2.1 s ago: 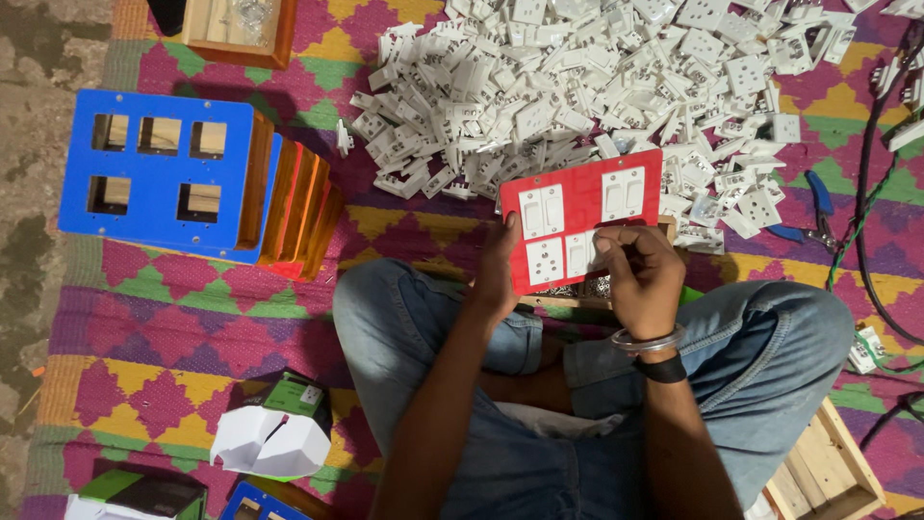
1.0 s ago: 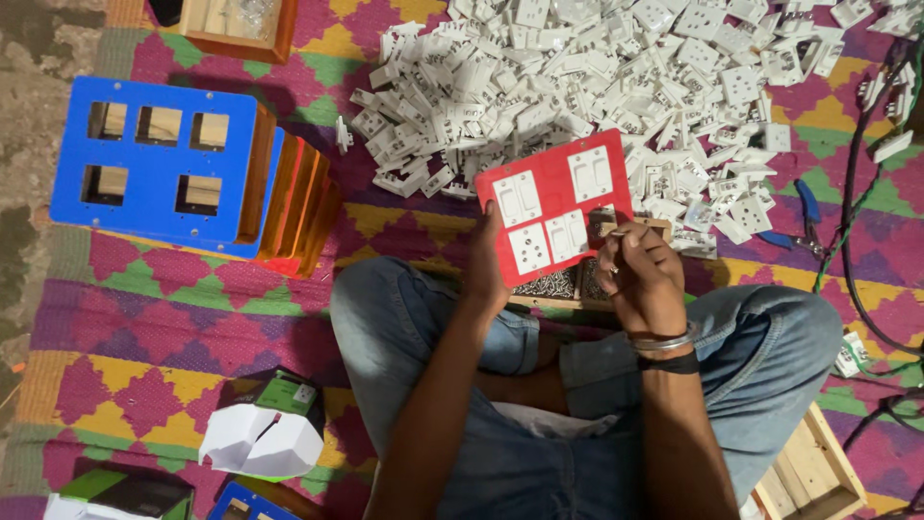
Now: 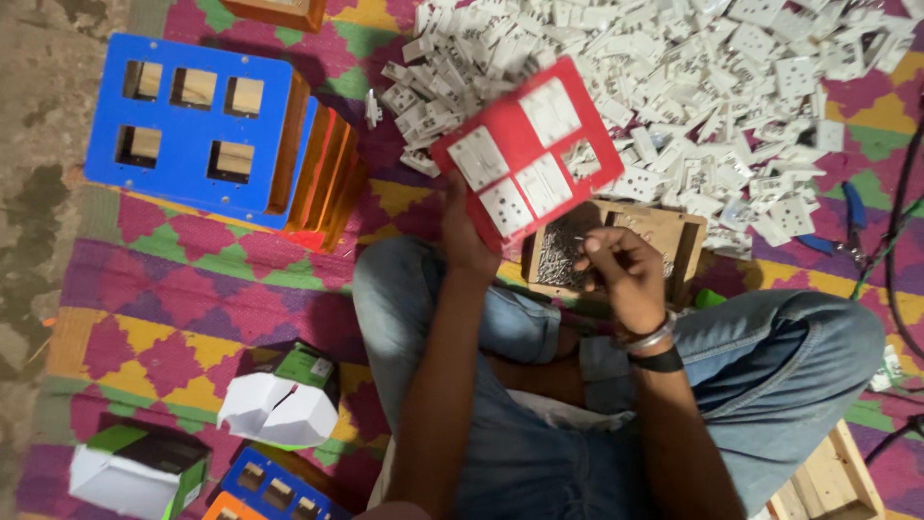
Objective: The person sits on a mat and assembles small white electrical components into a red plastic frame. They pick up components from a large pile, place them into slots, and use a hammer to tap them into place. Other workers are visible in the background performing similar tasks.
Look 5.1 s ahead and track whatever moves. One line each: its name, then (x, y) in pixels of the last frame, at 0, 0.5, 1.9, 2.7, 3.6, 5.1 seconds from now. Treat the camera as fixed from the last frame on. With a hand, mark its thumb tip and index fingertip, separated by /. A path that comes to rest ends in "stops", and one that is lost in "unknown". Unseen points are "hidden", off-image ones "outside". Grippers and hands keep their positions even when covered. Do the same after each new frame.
red plastic faceplate with white switches: (527, 155) (592, 198) (596, 213) (597, 215) (583, 199) (569, 190)
left hand: (450, 176)/(474, 150) (522, 191)/(548, 183) (533, 201)/(561, 194) (534, 204)/(557, 197) (517, 192)/(545, 186) (507, 187)/(536, 177)
right hand: (592, 243)/(589, 241) (618, 216)/(619, 213) (604, 222)/(640, 197) (609, 220)/(649, 196) (582, 238)/(659, 190) (574, 239)/(581, 232)

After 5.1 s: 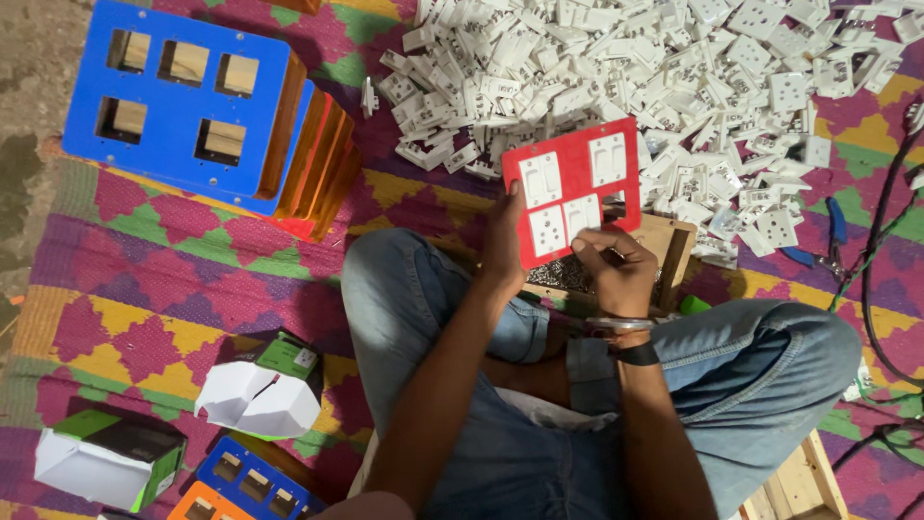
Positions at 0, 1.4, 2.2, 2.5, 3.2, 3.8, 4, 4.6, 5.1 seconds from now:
red plastic faceplate with white switches: (573, 192) (554, 181) (552, 175) (559, 188) (588, 211) (593, 219) stops
left hand: (512, 186)/(540, 177) (497, 176)/(515, 159) (492, 176)/(511, 160) (501, 182)/(523, 168) (537, 199)/(551, 185) (540, 204)/(557, 192) (536, 203)/(556, 194) (529, 204)/(557, 200) (537, 208)/(560, 204)
right hand: (576, 241)/(583, 234) (614, 252)/(595, 257) (604, 248)/(592, 241) (602, 242)/(608, 256) (590, 227)/(594, 222) (589, 232)/(589, 231) (592, 229)/(596, 227) (602, 231)/(662, 205) (595, 232)/(662, 210)

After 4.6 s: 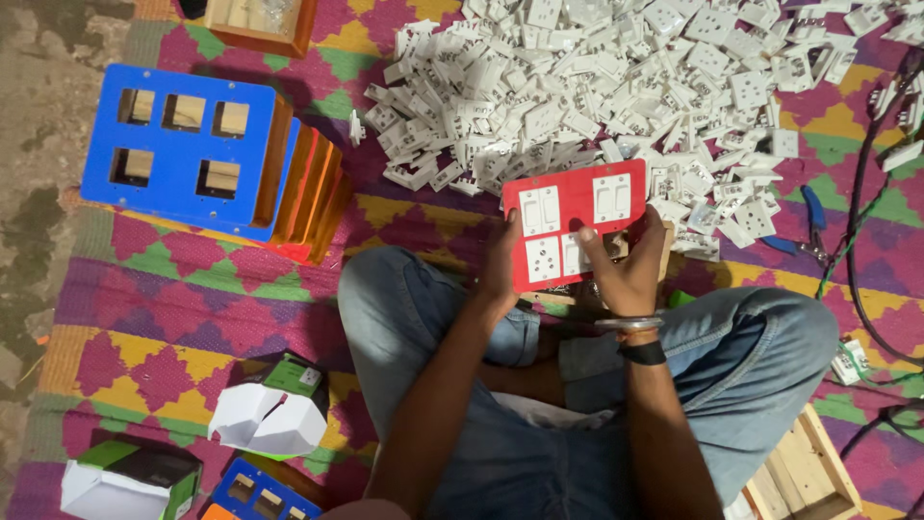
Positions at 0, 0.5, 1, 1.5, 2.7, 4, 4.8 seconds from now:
red plastic faceplate with white switches: (575, 224) (577, 222) (572, 221) (560, 236) (563, 233) (625, 249) (561, 192)
left hand: (512, 212)/(541, 206) (521, 216)/(544, 209) (518, 215)/(513, 214) (550, 244)/(508, 212) (544, 249)/(507, 212) (628, 338)/(667, 284) (493, 213)/(529, 193)
right hand: (582, 232)/(639, 201) (578, 233)/(643, 206) (617, 230)/(629, 222) (603, 242)/(621, 232) (606, 249)/(625, 236) (690, 219)/(669, 197) (614, 271)/(625, 267)

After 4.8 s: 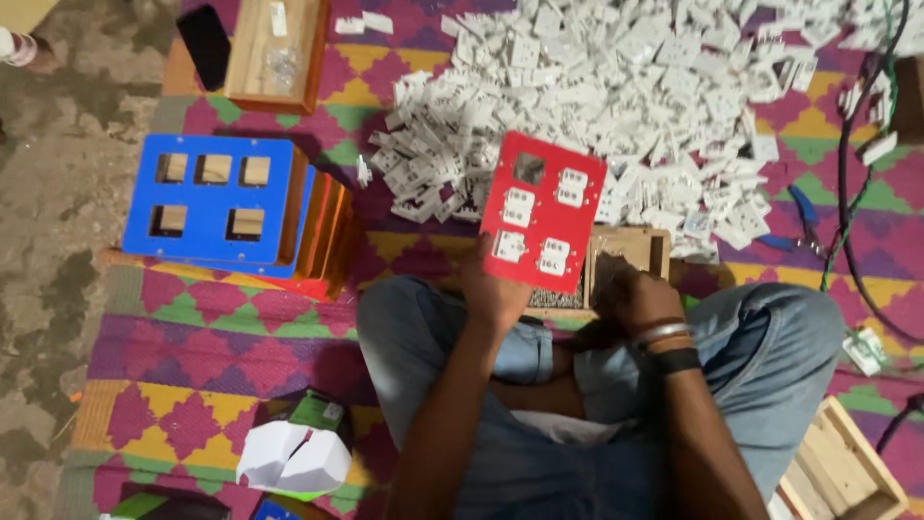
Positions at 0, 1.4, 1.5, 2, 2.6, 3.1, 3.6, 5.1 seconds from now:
red plastic faceplate with white switches: (544, 212) (564, 229) (571, 228) (581, 233) (583, 242) (587, 244) (569, 238) (573, 227)
left hand: (486, 236)/(517, 216) (523, 243)/(544, 226) (529, 244)/(552, 227) (543, 249)/(567, 236) (548, 268)/(557, 253) (555, 267)/(567, 259) (531, 250)/(553, 233) (536, 253)/(558, 234)
right hand: (607, 284)/(617, 279) (607, 250)/(608, 243) (597, 240)/(596, 236) (594, 231)/(591, 231) (596, 238)/(601, 232) (607, 231)/(601, 246) (579, 269)/(575, 242) (576, 261)/(577, 234)

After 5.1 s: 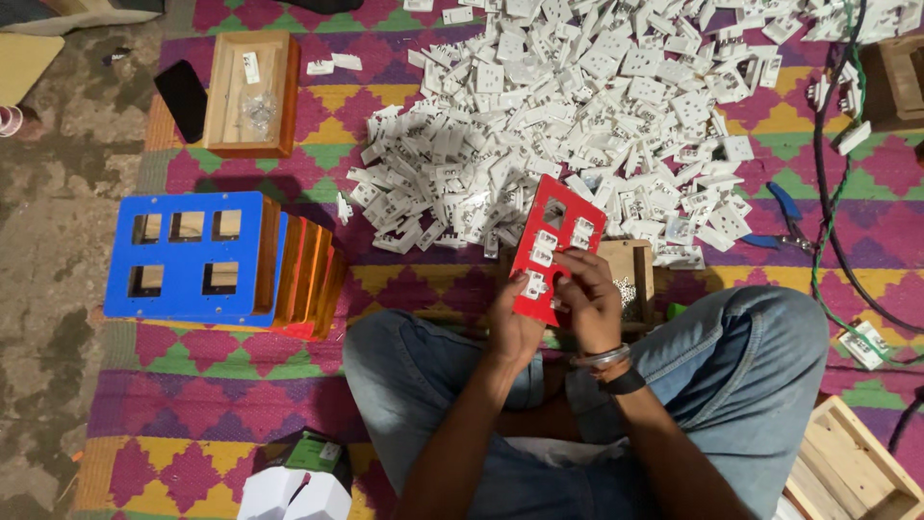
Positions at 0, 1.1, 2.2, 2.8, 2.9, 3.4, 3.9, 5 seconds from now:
left hand: (521, 279)/(542, 257) (518, 276)/(537, 257) (503, 269)/(522, 256) (516, 270)/(543, 255) (522, 270)/(548, 257) (526, 270)/(551, 258) (526, 280)/(547, 266) (521, 277)/(542, 263)
right hand: (562, 283)/(561, 256) (578, 277)/(572, 267) (602, 300)/(601, 291) (574, 271)/(572, 268) (573, 271)/(571, 269) (571, 270)/(568, 270) (566, 279)/(571, 276) (559, 281)/(565, 273)

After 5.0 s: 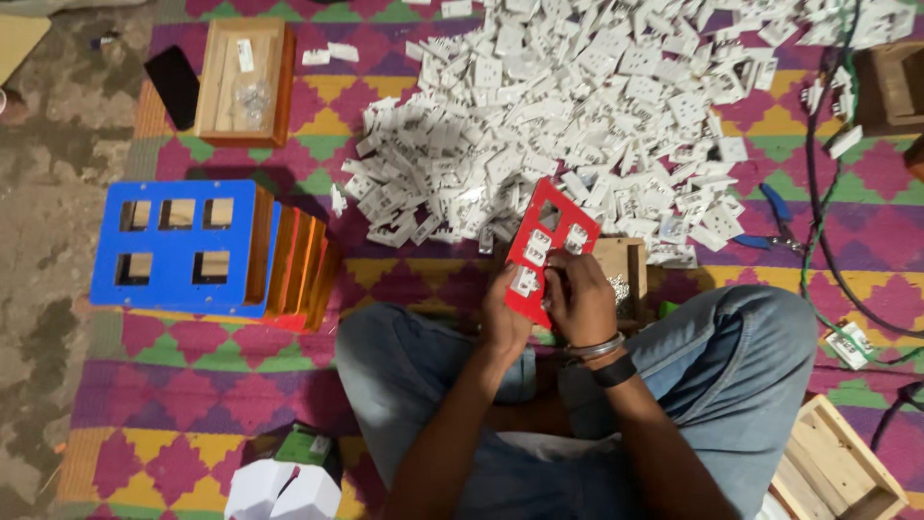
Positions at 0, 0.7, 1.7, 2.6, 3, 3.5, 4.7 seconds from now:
red plastic faceplate with white switches: (550, 253) (560, 254) (540, 243) (535, 239) (524, 237) (546, 247) (581, 273)
left hand: (510, 266)/(531, 253) (518, 268)/(540, 252) (497, 259)/(520, 241) (518, 264)/(514, 249) (478, 251)/(501, 234) (506, 262)/(528, 245) (547, 283)/(565, 265)
right hand: (549, 270)/(555, 262) (570, 255)/(567, 280) (537, 292)/(546, 256) (603, 261)/(601, 259) (589, 291)/(586, 282) (597, 288)/(596, 285) (587, 252)/(590, 250)

